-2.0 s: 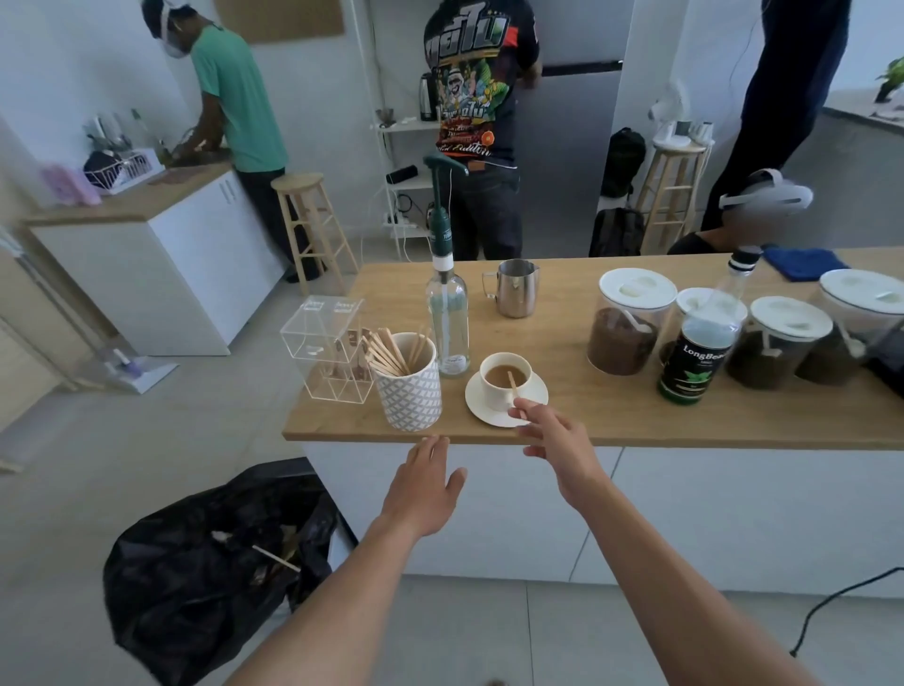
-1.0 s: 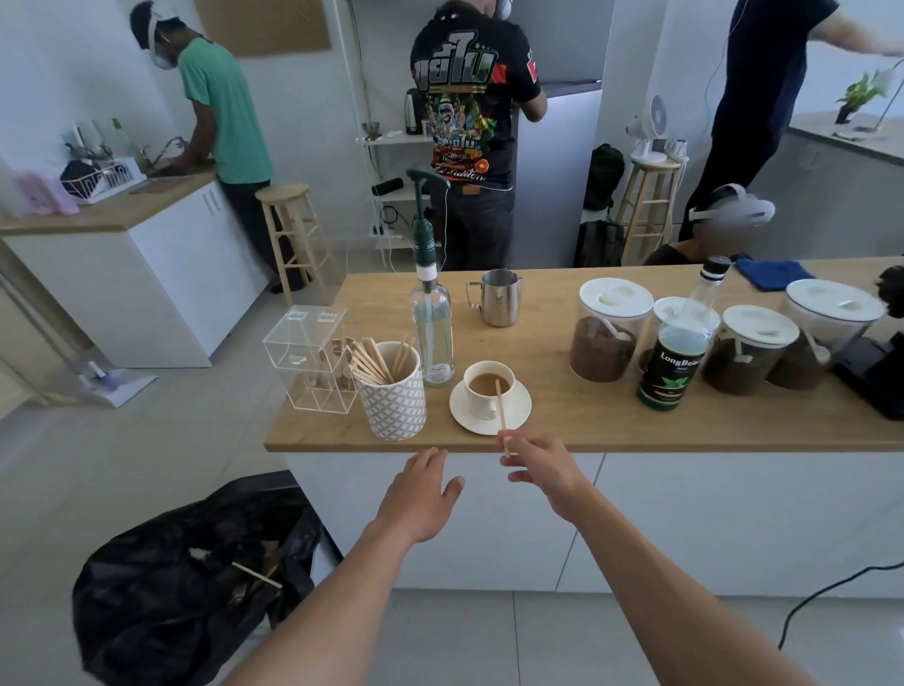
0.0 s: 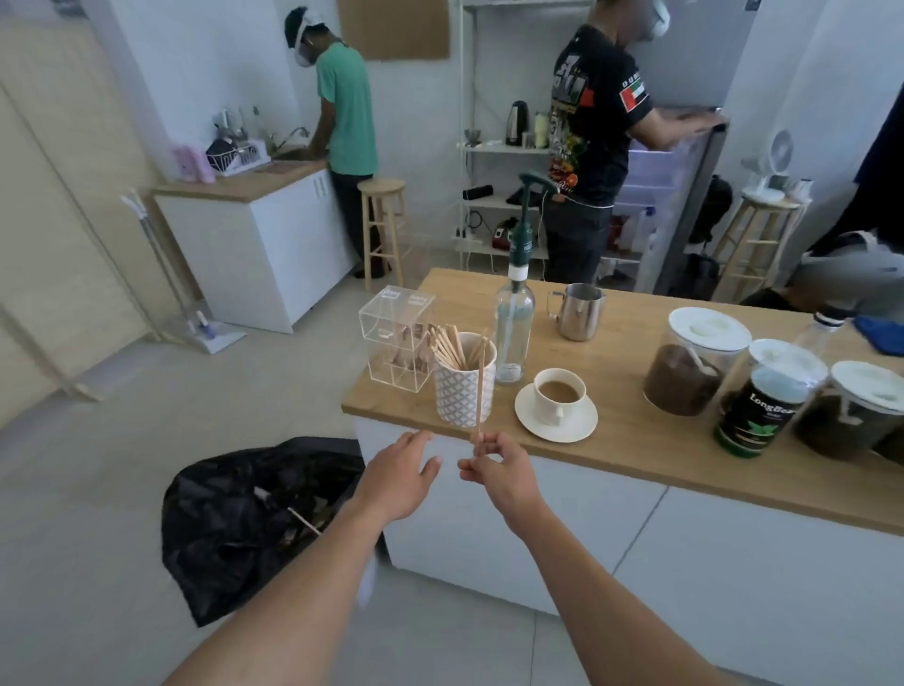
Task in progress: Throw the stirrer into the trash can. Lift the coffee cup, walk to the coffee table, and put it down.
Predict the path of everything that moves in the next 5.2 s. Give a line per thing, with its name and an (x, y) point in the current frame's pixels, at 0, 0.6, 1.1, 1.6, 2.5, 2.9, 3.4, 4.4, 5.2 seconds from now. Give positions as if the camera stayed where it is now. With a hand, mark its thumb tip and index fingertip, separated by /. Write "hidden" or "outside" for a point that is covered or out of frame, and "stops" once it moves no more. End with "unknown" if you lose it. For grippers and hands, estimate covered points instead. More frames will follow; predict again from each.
wooden stirrer: (480, 385) (399, 423) (349, 438) (321, 455) (291, 529) stops
left hand: (438, 454)/(431, 430) (349, 496)/(349, 497) (308, 489)/(304, 487) (253, 489)/(254, 490) (230, 490)/(236, 498) (232, 487)/(238, 493) (283, 441)/(277, 466) (511, 421)/(512, 429) (534, 365)/(524, 380)
right hand: (477, 461)/(472, 445) (389, 477)/(381, 471) (335, 474)/(328, 467) (283, 476)/(274, 475) (272, 492)/(285, 479) (281, 472)/(293, 471) (314, 429)/(315, 446) (595, 456)/(610, 472) (582, 381)/(578, 402)

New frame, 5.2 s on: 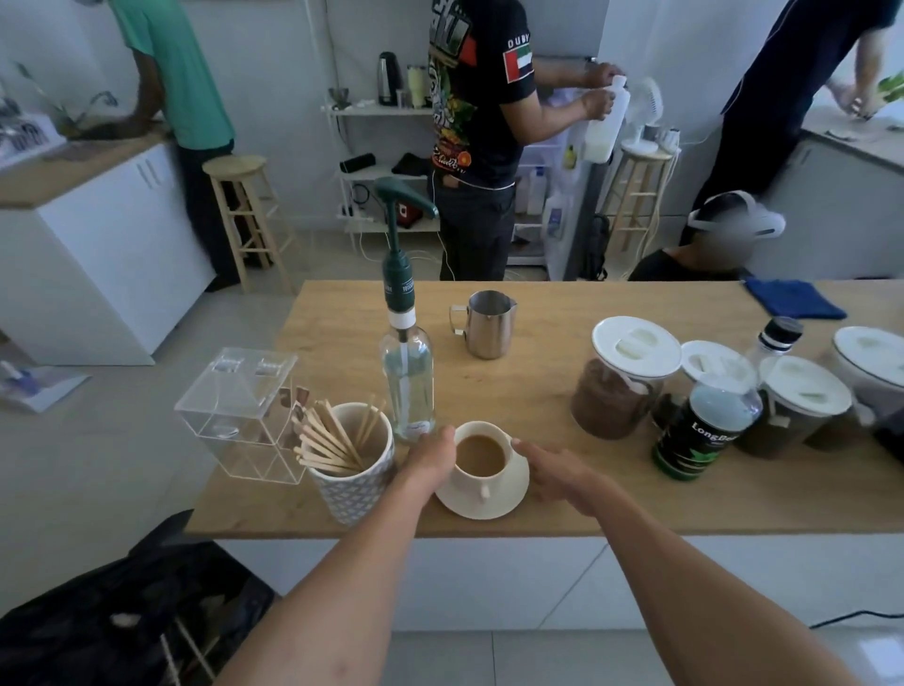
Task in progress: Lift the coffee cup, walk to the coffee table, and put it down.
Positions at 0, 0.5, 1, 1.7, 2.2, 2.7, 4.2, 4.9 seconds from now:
left hand: (449, 424)/(439, 437) (455, 431)/(453, 446) (489, 433)/(479, 444) (686, 498)/(661, 510) outside outside unknown
right hand: (510, 440)/(508, 460) (502, 442)/(503, 456) (529, 451)/(532, 463) (747, 536)/(735, 539) outside outside unknown

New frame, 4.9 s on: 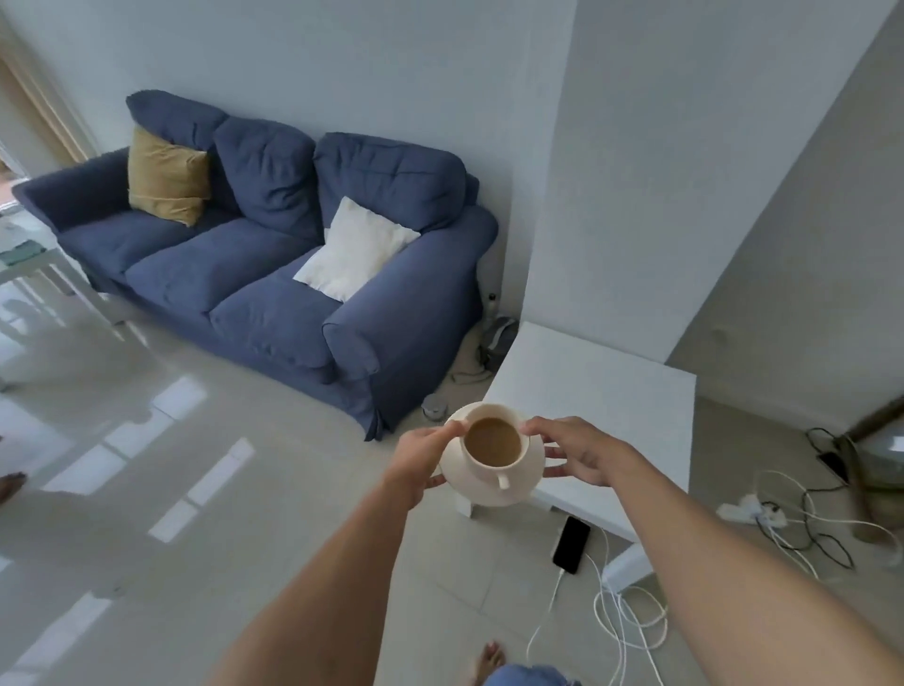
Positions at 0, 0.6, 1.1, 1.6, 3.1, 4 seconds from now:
left hand: (466, 426)/(464, 434) (562, 340)/(552, 355) (582, 323)/(575, 334) (582, 310)/(577, 319) (568, 365)/(564, 376) (561, 375)/(544, 381)
right hand: (517, 432)/(516, 435) (603, 353)/(601, 359) (622, 333)/(620, 339) (615, 319)/(616, 324) (588, 378)/(588, 375) (583, 381)/(587, 393)

